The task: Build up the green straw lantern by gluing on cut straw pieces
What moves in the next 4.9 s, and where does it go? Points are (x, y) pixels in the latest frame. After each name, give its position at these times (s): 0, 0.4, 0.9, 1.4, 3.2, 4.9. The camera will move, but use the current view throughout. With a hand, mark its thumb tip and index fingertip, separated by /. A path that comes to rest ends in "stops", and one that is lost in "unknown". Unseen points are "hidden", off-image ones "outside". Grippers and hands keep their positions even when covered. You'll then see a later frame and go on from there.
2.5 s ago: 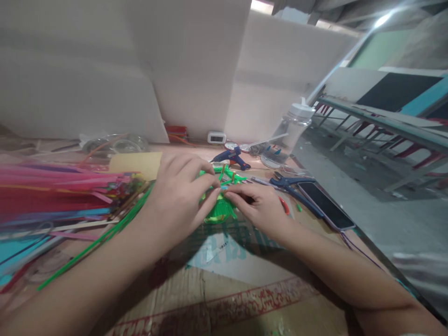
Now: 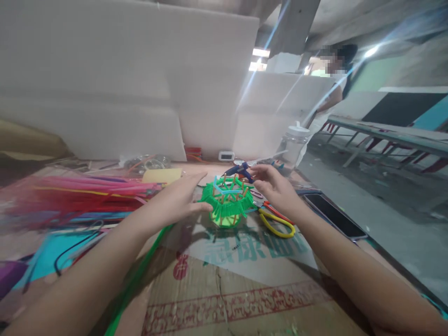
green straw lantern: (227, 201) (227, 201) (226, 200) (227, 201) (208, 206) (227, 201)
left hand: (213, 206)/(208, 174) (219, 214)/(214, 178) (210, 199)/(202, 172) (218, 203)/(222, 197) (173, 154)/(169, 165) (220, 217)/(210, 226)
right hand: (251, 181)/(250, 170) (249, 210)/(241, 172) (252, 198)/(243, 177) (250, 187)/(247, 184) (211, 219)/(210, 203) (249, 186)/(246, 189)

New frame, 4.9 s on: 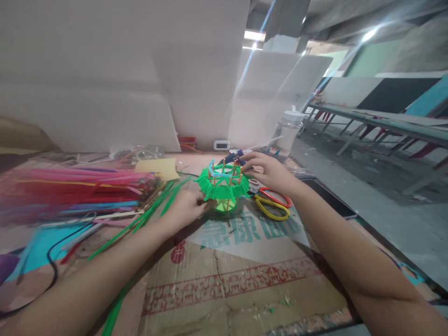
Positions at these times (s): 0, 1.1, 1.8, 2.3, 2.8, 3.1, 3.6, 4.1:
left hand: (216, 203)/(207, 212) (221, 166)/(221, 166) (209, 137)/(208, 143) unknown
right hand: (244, 171)/(241, 175) (229, 182)/(229, 179) (229, 182)/(230, 183) (232, 178)/(230, 174) (217, 158)/(214, 160) (252, 149)/(249, 156) (244, 197)/(243, 199) (233, 199)/(231, 203)

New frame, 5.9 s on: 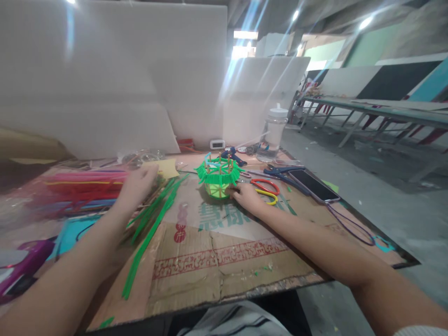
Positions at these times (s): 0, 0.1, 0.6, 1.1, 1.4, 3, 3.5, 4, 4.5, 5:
green straw lantern: (219, 176) (219, 177) (219, 177) (218, 183) (219, 183) (220, 188) stops
small metal snips: hidden hidden hidden hidden hidden hidden (245, 142) (216, 152) (210, 156) (209, 155)
right hand: (227, 191)/(227, 196) (228, 190)/(228, 195) (228, 190)/(227, 191) (233, 193)/(229, 195) (242, 185)/(240, 185) (243, 170)/(240, 169) (248, 148)/(246, 151) (218, 148)/(221, 153) (210, 153)/(218, 155) (209, 152)/(217, 155)

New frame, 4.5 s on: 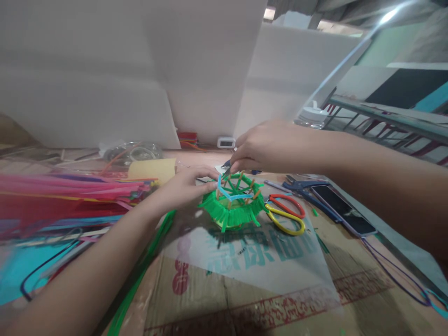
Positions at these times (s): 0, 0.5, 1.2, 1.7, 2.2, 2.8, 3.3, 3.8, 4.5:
small metal snips: (228, 170) (228, 169) (228, 169) (228, 169) (244, 164) (254, 197) (271, 209) (283, 190) (283, 190)
left hand: (221, 186)/(222, 184) (222, 185)/(223, 184) (221, 185)/(223, 184) (221, 184)/(224, 184) (221, 185)/(223, 184) (250, 203)/(252, 199) (258, 217)/(255, 213) unknown
right hand: (231, 169)/(238, 169) (231, 167)/(239, 170) (230, 169)/(240, 169) (229, 168)/(238, 168) (244, 158)/(254, 161) (270, 200)/(251, 190) (294, 230)/(273, 201) (279, 174)/(269, 170) (278, 175)/(274, 179)

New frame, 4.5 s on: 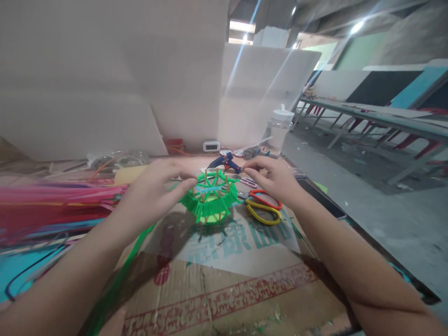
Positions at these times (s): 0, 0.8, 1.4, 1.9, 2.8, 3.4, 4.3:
green straw lantern: (211, 197) (210, 195) (208, 193) (208, 194) (204, 202) stops
long light-blue straw: hidden hidden hidden hidden (242, 196) (217, 188) (210, 189)
left hand: (195, 178)/(193, 181) (203, 207)/(186, 165) (191, 200)/(186, 162) (184, 199)/(186, 163) (202, 207)/(204, 206) (190, 190)/(194, 184) (194, 194)/(203, 185)
right hand: (245, 169)/(245, 173) (244, 206)/(242, 192) (251, 201)/(238, 188) (238, 191)/(239, 193) (225, 203)/(223, 204) (229, 187)/(227, 189) (224, 190)/(216, 192)

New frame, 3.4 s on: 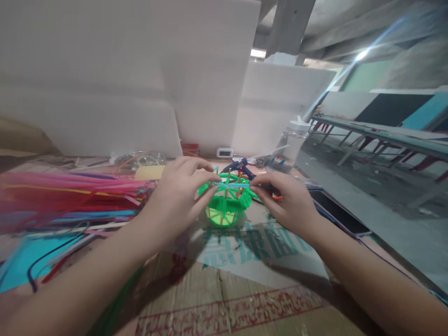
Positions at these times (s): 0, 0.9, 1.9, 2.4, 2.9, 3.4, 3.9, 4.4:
left hand: (216, 185)/(218, 181) (219, 190)/(227, 183) (219, 192)/(228, 186) (219, 194)/(228, 186) (219, 193)/(228, 185) (219, 192)/(228, 184) (219, 193)/(230, 184) (235, 210)/(248, 192)
right hand: (253, 185)/(251, 188) (248, 189)/(240, 190) (246, 190)/(242, 192) (246, 190)/(243, 191) (245, 190)/(241, 194) (245, 190)/(241, 193) (246, 190)/(243, 193) (251, 194)/(249, 198)

